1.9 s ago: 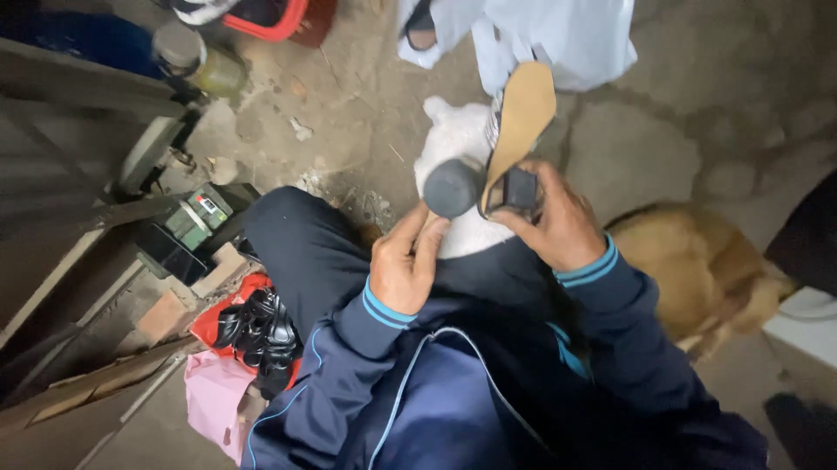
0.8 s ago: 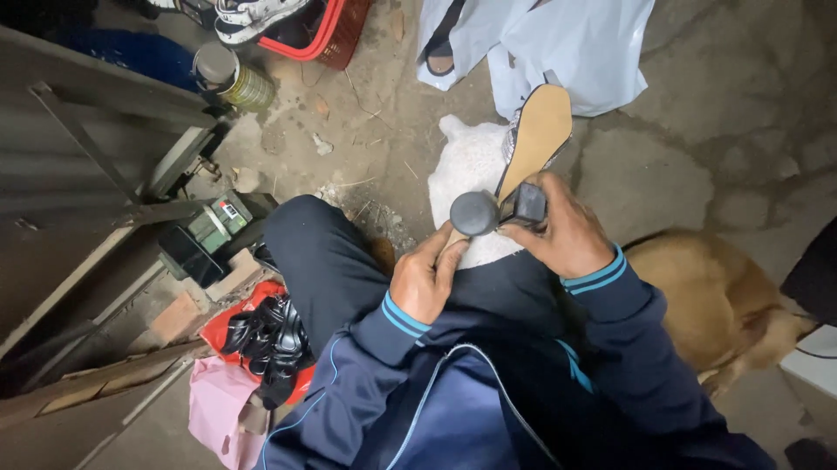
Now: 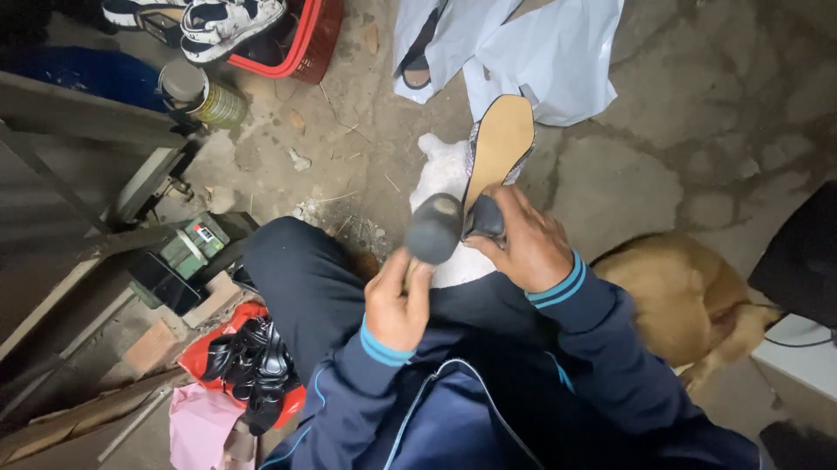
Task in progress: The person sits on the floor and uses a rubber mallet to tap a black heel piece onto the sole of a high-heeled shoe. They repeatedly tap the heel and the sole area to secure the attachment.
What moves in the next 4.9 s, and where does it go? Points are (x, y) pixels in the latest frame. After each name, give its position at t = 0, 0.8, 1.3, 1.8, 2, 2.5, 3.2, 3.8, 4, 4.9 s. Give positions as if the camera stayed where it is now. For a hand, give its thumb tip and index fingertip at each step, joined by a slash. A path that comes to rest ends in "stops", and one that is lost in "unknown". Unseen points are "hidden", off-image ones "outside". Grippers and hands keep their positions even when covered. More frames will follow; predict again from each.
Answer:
rubber mallet with wooden handle: (430, 238) (434, 222) (435, 213) (448, 237) (441, 243) (439, 229) (438, 221) (442, 218) (440, 208) (439, 206)
tan-soled sandal with black block heel: (494, 167) (494, 161) (495, 161) (487, 190) (489, 192) (487, 193) (490, 219) (494, 223) (493, 222) (511, 234)
left hand: (431, 256)/(430, 249) (434, 245)/(427, 228) (437, 240)/(427, 222) (433, 256)/(430, 237) (432, 263)/(428, 234) (438, 248)/(430, 221) (433, 250)/(431, 233) (434, 242)/(438, 250) (434, 236)/(435, 239) (430, 229)/(431, 226)
right hand: (472, 237)/(484, 193) (464, 236)/(486, 192) (466, 235)/(487, 194) (477, 268)/(479, 226) (477, 269)/(480, 228) (453, 263)/(477, 231) (479, 288)/(493, 270) (496, 286)/(503, 269) (500, 287)/(504, 270) (532, 281)/(535, 234)

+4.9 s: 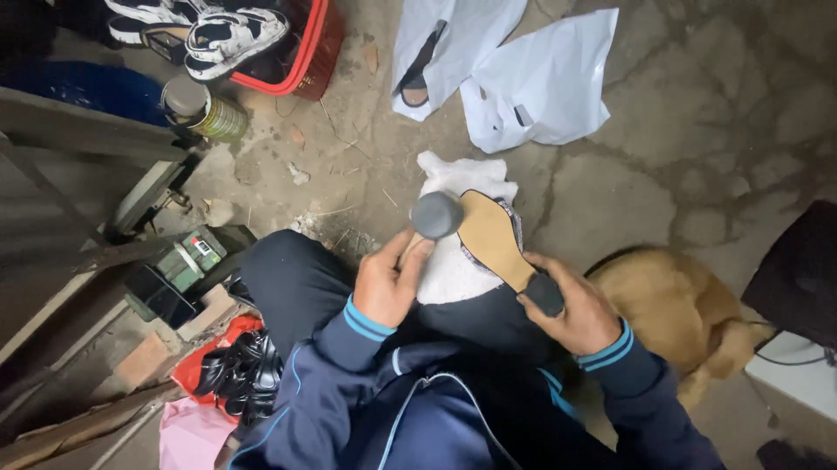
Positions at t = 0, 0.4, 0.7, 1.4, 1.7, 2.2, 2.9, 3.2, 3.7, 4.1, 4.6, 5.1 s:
rubber mallet with wooden handle: (432, 222) (441, 220) (418, 213) (360, 230) (355, 233) (373, 229) (422, 239) (448, 238) (433, 240) (431, 251) (436, 239) (426, 228)
tan-soled sandal with black block heel: (504, 249) (502, 249) (576, 232) (491, 238) (549, 260) (597, 277) (511, 240) (523, 223) (522, 207) (516, 205) (492, 205) (479, 211)
left hand: (423, 245)/(424, 242) (437, 240)/(432, 222) (435, 239)/(424, 230) (382, 245)/(380, 241) (376, 246)/(376, 241) (388, 246)/(392, 241) (417, 268)/(412, 289) (438, 261)/(439, 240) (425, 264)/(428, 251) (420, 273)/(428, 283) (426, 255)/(421, 276) (418, 247)/(419, 271)
right hand: (525, 295)/(526, 249) (522, 293)/(522, 250) (600, 242)/(579, 232) (526, 266)/(524, 246) (585, 290)/(591, 264) (637, 300)/(634, 283) (544, 262)/(558, 228) (544, 219)/(558, 208) (539, 174)/(548, 183) (519, 167)/(536, 153) (480, 161)/(525, 141) (457, 179)/(458, 146)

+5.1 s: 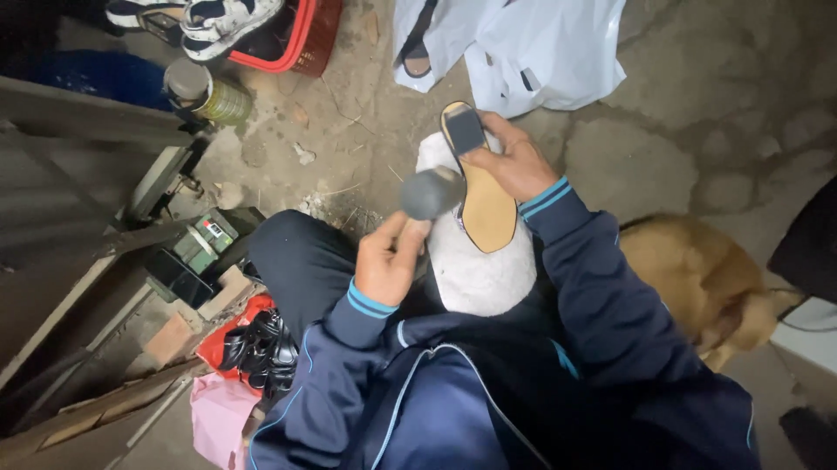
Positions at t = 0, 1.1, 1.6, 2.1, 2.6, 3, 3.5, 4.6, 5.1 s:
rubber mallet with wooden handle: (428, 201) (425, 178) (420, 171) (415, 165) (420, 170) (431, 181) (428, 186) (440, 186) (441, 204)
tan-soled sandal with black block heel: (483, 183) (478, 181) (480, 182) (477, 185) (486, 196) (486, 212) (486, 228) (492, 242) (491, 241)
left hand: (420, 221)/(422, 245) (424, 201)/(430, 212) (417, 188)/(422, 197) (411, 186)/(416, 189) (421, 194)/(424, 190) (428, 204)/(431, 198) (428, 209)/(429, 207) (441, 209)/(432, 189) (443, 224)/(435, 200)
right hand: (458, 150)/(460, 115) (454, 149)/(456, 110) (455, 149)/(456, 113) (464, 152)/(456, 103) (471, 168)/(460, 116) (472, 157)/(465, 125) (477, 173)/(470, 146) (499, 193)/(492, 164) (501, 191)/(495, 164)

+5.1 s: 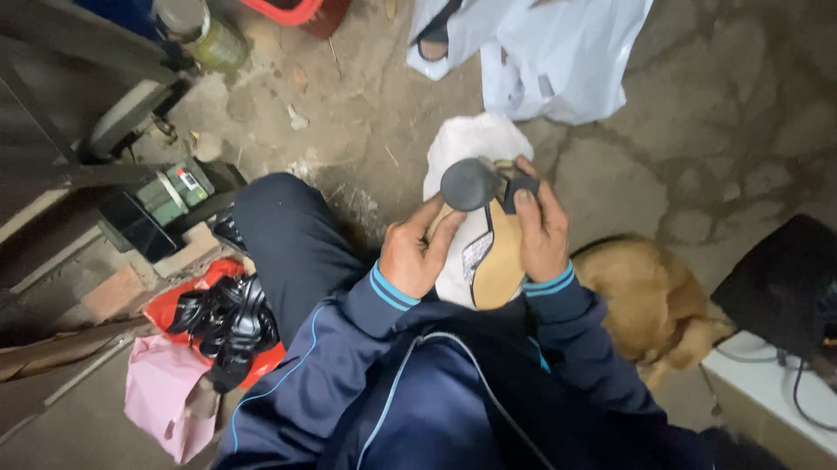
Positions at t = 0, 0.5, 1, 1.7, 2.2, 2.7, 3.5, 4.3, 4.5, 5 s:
rubber mallet with wooden handle: (463, 192) (460, 210) (450, 194) (466, 187) (471, 192) (465, 194) (458, 197) (461, 205) (463, 204) (468, 203)
tan-soled sandal with black block heel: (501, 238) (498, 235) (501, 233) (513, 220) (515, 220) (514, 216) (524, 220) (544, 175) (539, 163) (531, 157)
right hand: (521, 190)/(517, 163) (518, 192)/(519, 163) (496, 211)/(527, 171) (502, 231)/(507, 187) (494, 219)/(508, 185) (496, 220)/(509, 187) (499, 219)/(507, 190) (500, 216)/(524, 167) (496, 217)/(515, 167) (492, 217)/(509, 165)

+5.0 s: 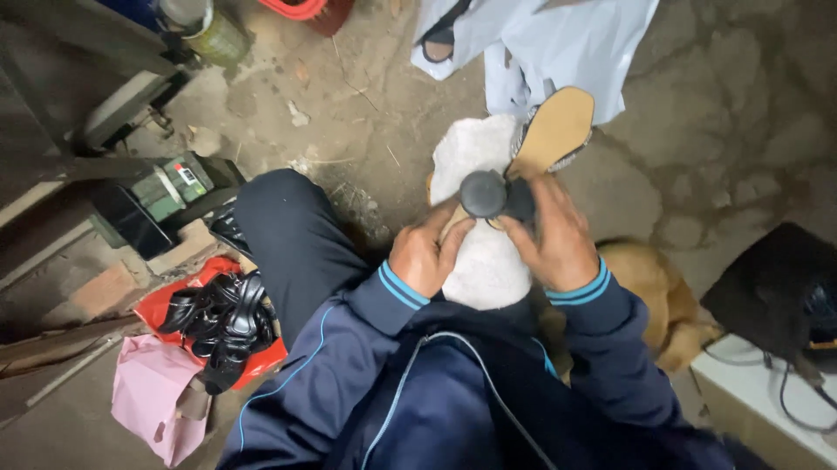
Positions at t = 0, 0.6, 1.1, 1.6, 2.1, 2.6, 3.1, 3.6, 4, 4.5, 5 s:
rubber mallet with wooden handle: (477, 200) (468, 201) (469, 193) (463, 173) (466, 168) (468, 171) (458, 186) (458, 187) (462, 174) stops
tan-soled sandal with black block heel: (541, 154) (525, 159) (525, 157) (523, 153) (521, 153) (518, 153) (510, 173) (509, 171) (511, 169) (516, 183) (516, 195)
left hand: (470, 215)/(459, 189) (467, 216)/(457, 185) (465, 210)/(457, 183) (463, 200)/(455, 173) (463, 193)/(457, 168) (464, 197)/(457, 169) (450, 211)/(445, 187) (450, 212)/(448, 189) (454, 200)/(451, 170) (455, 198)/(453, 179) (451, 205)/(446, 199)
right hand: (500, 214)/(519, 162) (502, 225)/(524, 176) (506, 217)/(520, 174) (506, 217)/(519, 166) (503, 214)/(515, 164) (503, 213)/(513, 163) (501, 242)/(505, 194) (492, 241)/(500, 191) (481, 247)/(493, 195) (492, 236)/(504, 208) (512, 261)/(511, 241)

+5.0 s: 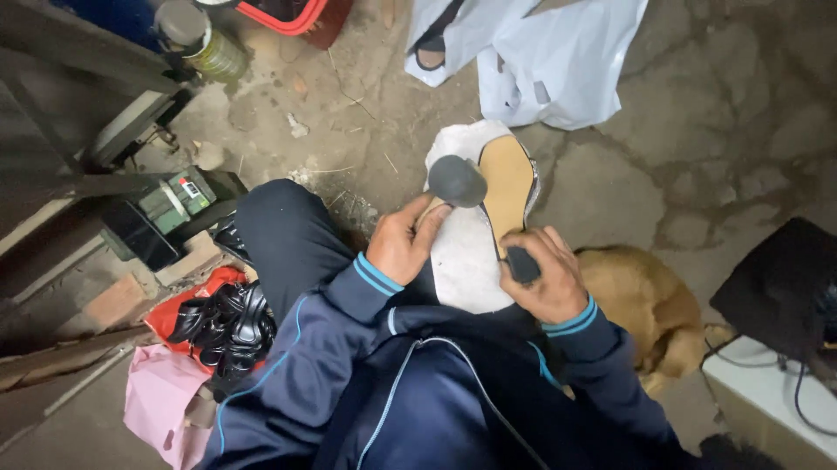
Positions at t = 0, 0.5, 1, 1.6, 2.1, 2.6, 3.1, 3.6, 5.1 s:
rubber mallet with wooden handle: (451, 188) (443, 189) (431, 157) (459, 141) (480, 177) (446, 191) (445, 157) (471, 172) (457, 210)
tan-soled sandal with black block heel: (507, 202) (498, 219) (493, 214) (492, 216) (490, 217) (488, 211) (484, 208) (489, 199) (504, 165)
left hand: (441, 215)/(437, 209) (439, 206)/(433, 199) (431, 183)/(432, 193) (460, 163)/(455, 154) (471, 202)/(462, 172) (440, 217)/(428, 187) (447, 185)/(437, 168) (463, 197)/(452, 166) (449, 224)/(445, 194)
right hand: (505, 268)/(503, 249) (509, 278)/(497, 263) (512, 271)/(493, 259) (507, 269)/(490, 257) (503, 266)/(486, 252) (500, 264)/(484, 250) (498, 263)/(482, 249) (499, 246)/(499, 209) (482, 229)/(515, 179)

